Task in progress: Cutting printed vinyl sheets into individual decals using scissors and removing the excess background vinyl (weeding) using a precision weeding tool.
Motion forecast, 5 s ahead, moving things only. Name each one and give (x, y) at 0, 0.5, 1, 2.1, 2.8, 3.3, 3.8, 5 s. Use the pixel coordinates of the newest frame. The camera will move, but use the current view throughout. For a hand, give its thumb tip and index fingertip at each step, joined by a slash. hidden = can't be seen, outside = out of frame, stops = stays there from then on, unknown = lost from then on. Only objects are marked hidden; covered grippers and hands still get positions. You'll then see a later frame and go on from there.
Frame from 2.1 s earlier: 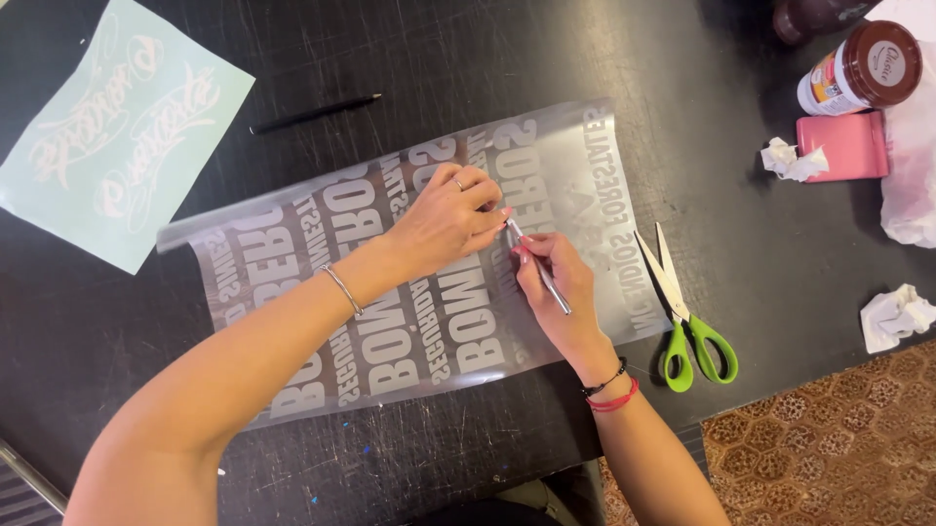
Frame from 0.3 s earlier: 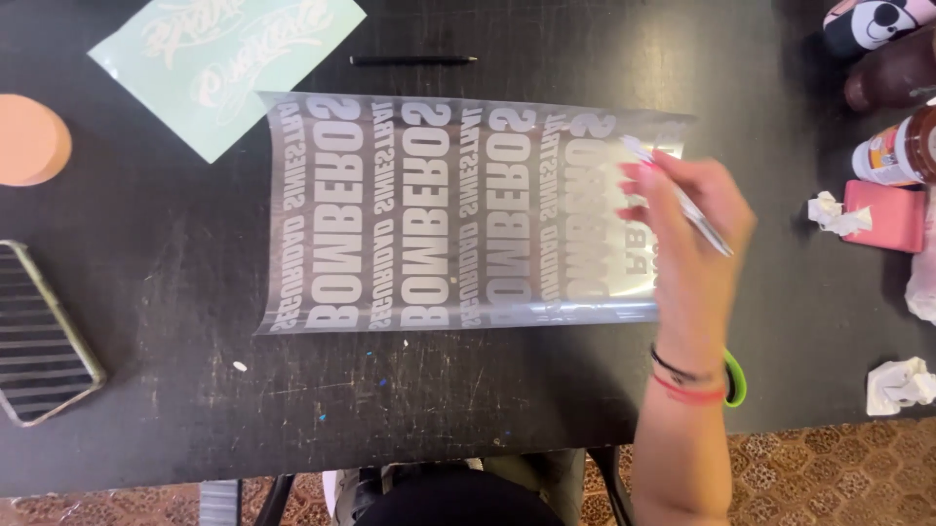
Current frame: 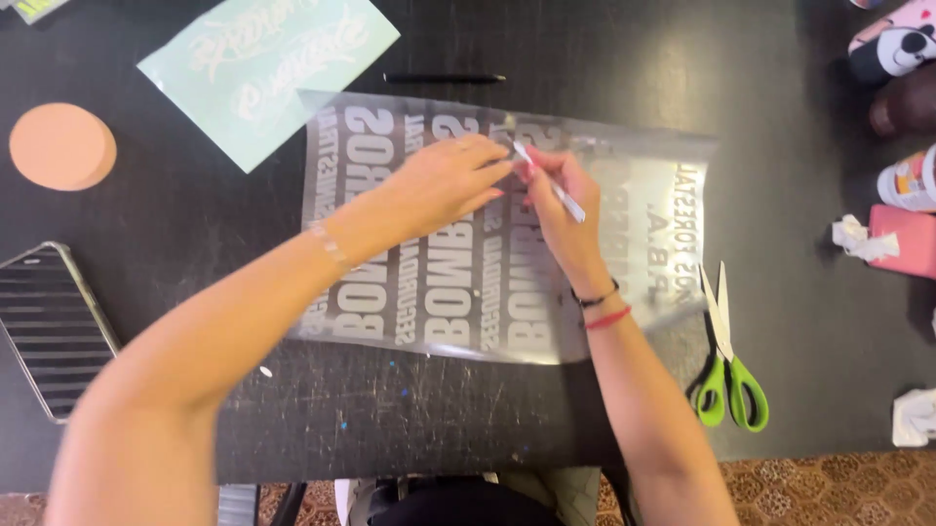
silver vinyl sheet with BOMBEROS lettering: (500, 234) (504, 222) (494, 220) (466, 201) (455, 213) (485, 228) (484, 234) (500, 240)
silver precision craft knife: (550, 181) (539, 190) (538, 195) (550, 189) (577, 173) (529, 203) (517, 207) (512, 202)
left hand: (497, 193)/(505, 170) (497, 177)/(492, 130) (495, 167)/(494, 136) (500, 169)/(483, 123) (468, 116)/(451, 126) (461, 137)/(455, 139) (458, 161)/(435, 153) (449, 146)/(444, 154)
right hand: (532, 168)/(530, 158) (517, 176)/(522, 173) (519, 184)/(525, 182) (534, 171)/(543, 176) (552, 165)/(554, 165) (509, 181)/(517, 181) (501, 195)/(507, 192) (497, 189)/(499, 184)

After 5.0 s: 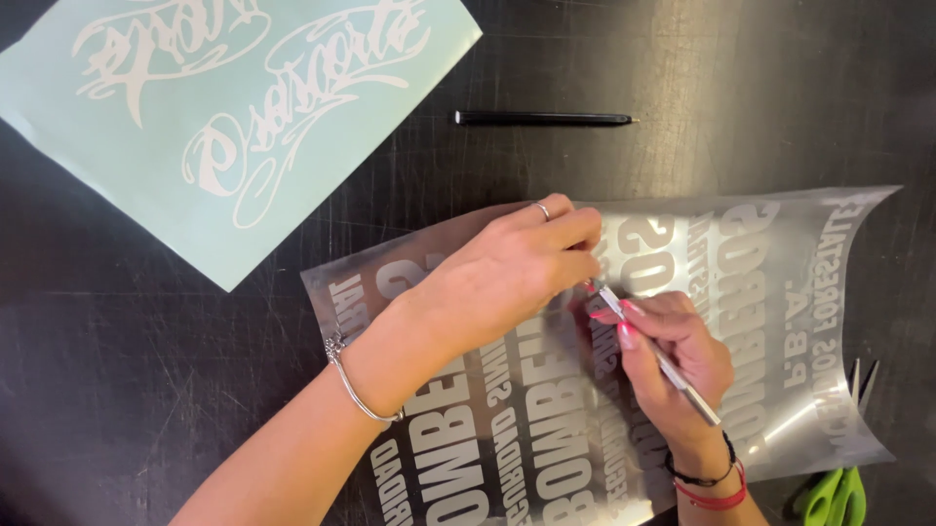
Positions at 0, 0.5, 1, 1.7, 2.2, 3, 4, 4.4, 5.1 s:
silver vinyl sheet with BOMBEROS lettering: (607, 365) (594, 378) (613, 368) (614, 389) (601, 363) (672, 337) (656, 372) (658, 385) (673, 376)
silver precision craft knife: (657, 352) outside (721, 505) (717, 513) (795, 503) (816, 514) outside outside outside
right hand: (630, 325)/(631, 313) outside (666, 483)/(704, 460) (664, 506)/(695, 486) (741, 488)/(763, 466) (742, 516)/(798, 461) outside outside/(745, 505) (714, 484)/(723, 479)

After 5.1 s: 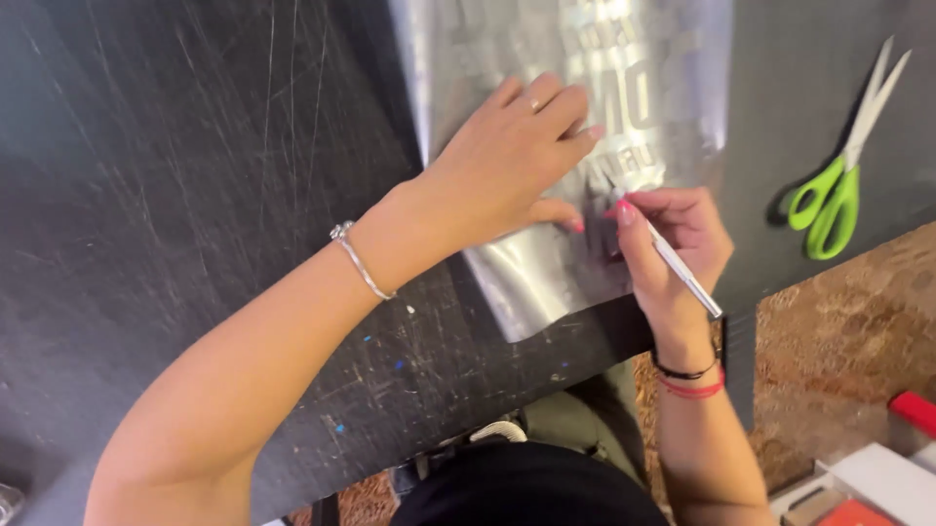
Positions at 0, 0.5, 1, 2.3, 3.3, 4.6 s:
silver vinyl sheet with BOMBEROS lettering: (570, 117) (581, 140) (581, 136) (574, 128) (541, 96) (544, 126)
silver precision craft knife: (665, 251) (653, 250) (656, 243) (647, 243) (667, 233) hidden
left hand: (576, 225)/(587, 131) (577, 217)/(559, 156) (578, 194)/(577, 157) (575, 159)/(551, 177) (425, 183)/(425, 192) (421, 250)/(421, 261)
right hand: (630, 204)/(641, 198) (621, 201)/(627, 207) (620, 201)/(627, 198) (613, 211)/(619, 205) (645, 193)/(650, 179) unknown

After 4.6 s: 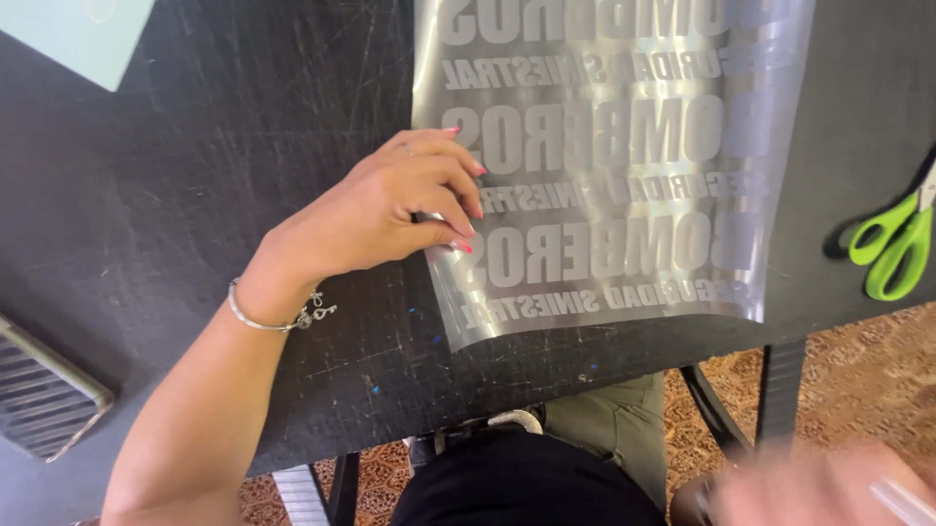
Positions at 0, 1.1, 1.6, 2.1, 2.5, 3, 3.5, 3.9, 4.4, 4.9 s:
silver vinyl sheet with BOMBEROS lettering: (600, 131) (608, 132) (608, 131) (603, 128) (599, 130) (598, 123) (614, 108) (635, 102) (611, 113) (627, 129)
silver precision craft knife: hidden (578, 278) (544, 309) (541, 302) (648, 296) (759, 279) (750, 277) (753, 280) (752, 283) (534, 364)
left hand: (471, 235)/(469, 245) (450, 191)/(455, 216) (470, 239)/(466, 245) (476, 249)/(468, 251) (450, 175)/(457, 190) (433, 148)/(449, 157) (615, 364)/(629, 301) (429, 300)/(367, 246) (434, 306)/(416, 236) (467, 306)/(506, 268)

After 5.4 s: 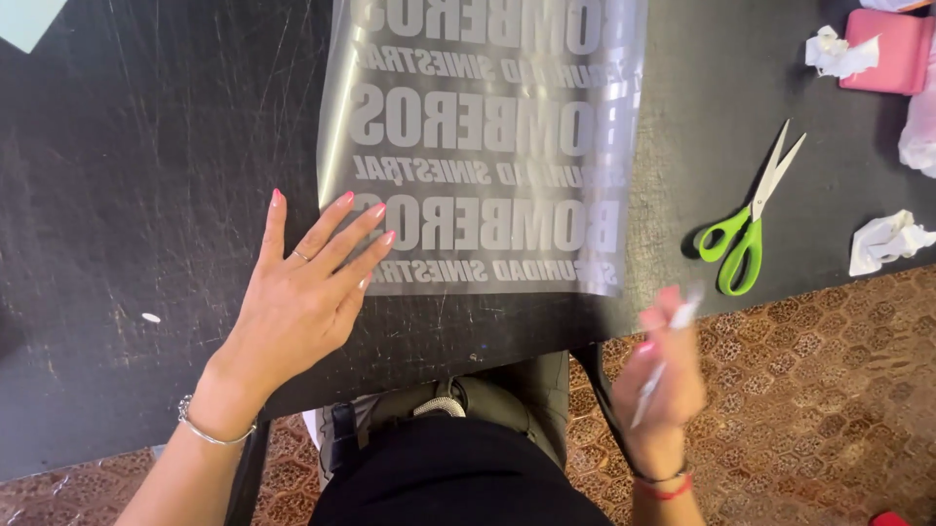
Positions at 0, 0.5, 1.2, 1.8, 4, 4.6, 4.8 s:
silver vinyl sheet with BOMBEROS lettering: (483, 110) (485, 102) (492, 96) (494, 41) (529, 53) stops
silver precision craft knife: (663, 358) (613, 293) (612, 292) (652, 239) (631, 145) (631, 145) (626, 122)
left hand: (361, 274)/(392, 239) (365, 273)/(392, 238) (373, 261)/(371, 217) (386, 271)/(380, 239) unknown
right hand: (639, 333)/(643, 307) (591, 289)/(604, 252) (589, 287)/(600, 254) (620, 232)/(637, 199) unknown

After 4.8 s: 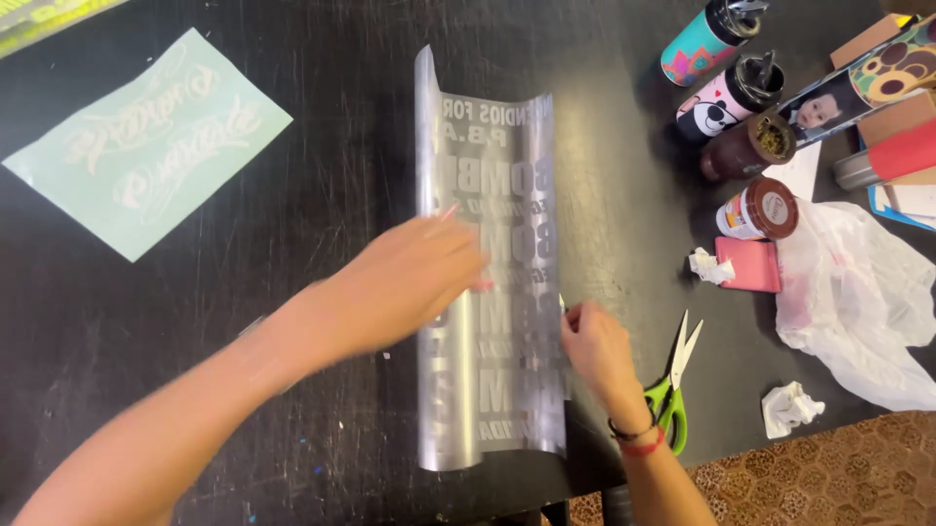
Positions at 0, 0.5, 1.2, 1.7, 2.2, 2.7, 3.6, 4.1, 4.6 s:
silver vinyl sheet with BOMBEROS lettering: (490, 270) (482, 280) (474, 270) (475, 265) (474, 265) (476, 262) (447, 250) (450, 250) (453, 237)
silver precision craft knife: (565, 310) (567, 240) (539, 269) (540, 273) (534, 269) (543, 261) (588, 254) (601, 255) (557, 257)
left hand: (476, 291)/(455, 284) (463, 290)/(502, 216) (476, 264)/(494, 208) (475, 255)/(496, 204) (482, 246)/(498, 217) (467, 235)/(472, 226) (418, 230)/(402, 225) (421, 155)/(423, 165) (368, 84)/(372, 77)
right hand: (568, 318)/(573, 324) (574, 202)/(578, 183) (515, 247)/(523, 249) (515, 253)/(523, 257) (512, 249)/(519, 253) (514, 244)/(521, 246) (584, 229)/(594, 219) (593, 238)/(603, 231) (551, 239)/(562, 231)

